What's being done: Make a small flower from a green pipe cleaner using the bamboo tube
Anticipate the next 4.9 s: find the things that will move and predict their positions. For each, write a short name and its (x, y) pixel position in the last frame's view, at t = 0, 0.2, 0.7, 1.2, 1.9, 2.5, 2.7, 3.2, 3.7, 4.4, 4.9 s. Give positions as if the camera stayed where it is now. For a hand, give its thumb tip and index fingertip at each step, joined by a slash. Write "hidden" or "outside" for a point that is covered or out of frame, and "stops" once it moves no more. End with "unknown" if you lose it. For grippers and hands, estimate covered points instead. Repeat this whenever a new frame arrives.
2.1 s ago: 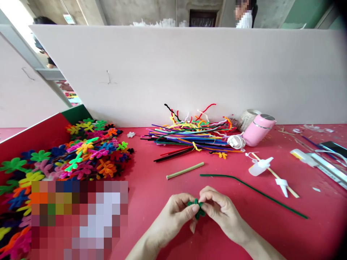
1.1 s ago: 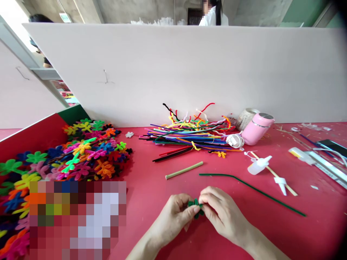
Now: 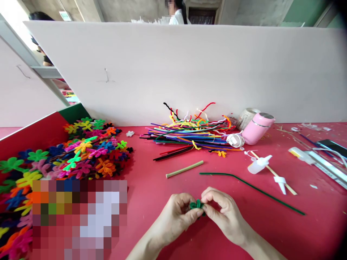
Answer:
green pipe cleaner flower: (197, 207) (197, 206) (196, 199) (197, 199) (189, 193) (189, 197) (190, 198) (192, 198) (193, 199) stops
left hand: (204, 210)/(194, 215) (204, 209)/(194, 215) (203, 203)/(201, 205) (201, 197)/(202, 198) (192, 196)/(192, 201) (192, 196)/(193, 206) (193, 196)/(194, 209) (192, 203)/(194, 206) (192, 203)/(194, 210) (196, 204)/(191, 214) (197, 201)/(196, 210)
right hand: (203, 204)/(206, 209) (203, 204)/(205, 209) (204, 199)/(198, 192) (203, 195)/(197, 186) (198, 193)/(196, 186) (198, 197)/(194, 188) (198, 199)/(194, 184) (195, 198)/(192, 197) (196, 198)/(192, 200) (197, 196)/(195, 202) (197, 193)/(198, 205)

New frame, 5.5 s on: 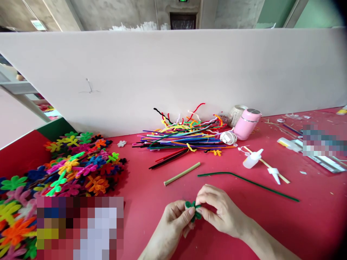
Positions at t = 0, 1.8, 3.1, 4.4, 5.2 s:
right hand: (199, 208)/(197, 210) (200, 208)/(202, 215) (201, 208)/(206, 214) (198, 205)/(208, 215) (197, 203)/(201, 210)

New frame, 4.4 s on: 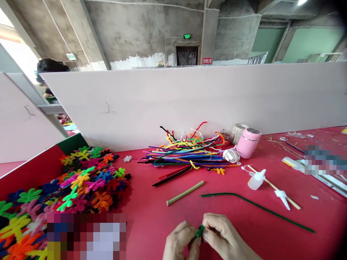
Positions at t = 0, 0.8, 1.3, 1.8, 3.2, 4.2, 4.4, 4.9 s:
left hand: (200, 239)/(204, 247) (200, 233)/(201, 239) (198, 229)/(199, 234) (197, 228)/(200, 239) (202, 239)/(208, 240) (198, 232)/(199, 247) (200, 236)/(201, 248) (199, 238)/(199, 244)
right hand: (203, 229)/(214, 241) (201, 226)/(206, 235) (203, 218)/(205, 229) (202, 225)/(201, 231) (204, 229)/(200, 234) (202, 224)/(206, 238) (201, 225)/(208, 238) (201, 223)/(204, 235)

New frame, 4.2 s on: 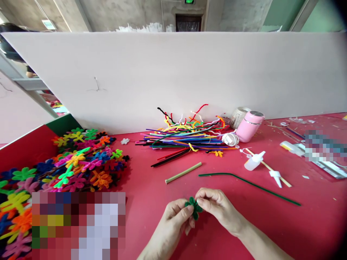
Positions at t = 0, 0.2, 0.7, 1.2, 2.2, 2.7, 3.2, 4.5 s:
green pipe cleaner flower: (194, 207) (195, 208) (192, 207) (193, 203) (192, 203) (189, 199) (191, 200) (192, 198)
left hand: (194, 206)/(195, 217) (196, 209)/(196, 218) (194, 210)/(195, 215) (188, 199)/(194, 214) (196, 204)/(199, 207) (190, 201)/(193, 205) (192, 202)/(194, 206) (195, 206)/(196, 209)

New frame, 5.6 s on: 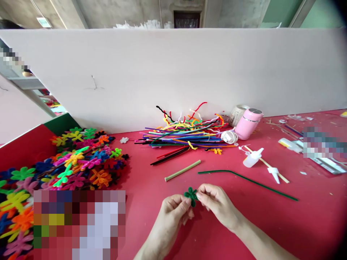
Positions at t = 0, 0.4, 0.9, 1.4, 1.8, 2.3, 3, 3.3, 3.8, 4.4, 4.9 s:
green pipe cleaner flower: (191, 196) (191, 203) (190, 199) (195, 206) (196, 207) (195, 208) (195, 206) (192, 210) (193, 212) stops
left hand: (191, 198)/(191, 213) (192, 198)/(194, 211) (191, 198)/(193, 206) (195, 205)/(196, 213) (196, 204)/(197, 218) (193, 204)/(195, 214) (193, 203)/(195, 217) (192, 206)/(193, 218) (192, 208)/(193, 219) (195, 208)/(196, 220) (195, 210)/(195, 221)
right hand: (197, 192)/(204, 203) (197, 198)/(204, 207) (197, 195)/(201, 205) (199, 199)/(200, 207) (200, 200)/(201, 209) (198, 201)/(198, 207) (197, 201)/(198, 206) (196, 204)/(198, 209) (196, 208)/(200, 213) (199, 208)/(204, 212) (198, 203)/(203, 210)

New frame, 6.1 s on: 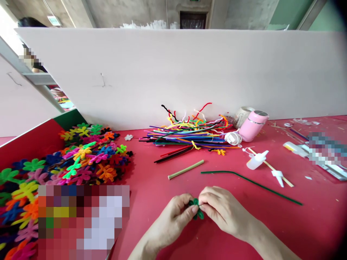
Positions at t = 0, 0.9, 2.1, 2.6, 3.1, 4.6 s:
green pipe cleaner flower: (197, 209) hidden (200, 215) (198, 192) (196, 196) (196, 204)
left hand: (200, 206)/(200, 217) (199, 217)/(198, 222) (198, 218)/(200, 232) (204, 195)/(205, 202) (197, 198)/(199, 205) (201, 204)/(202, 210)
right hand: (201, 204)/(200, 211) (203, 206)/(208, 213) (204, 213)/(208, 223) (204, 190)/(204, 195) (201, 195)/(202, 201) (202, 198)/(200, 204)

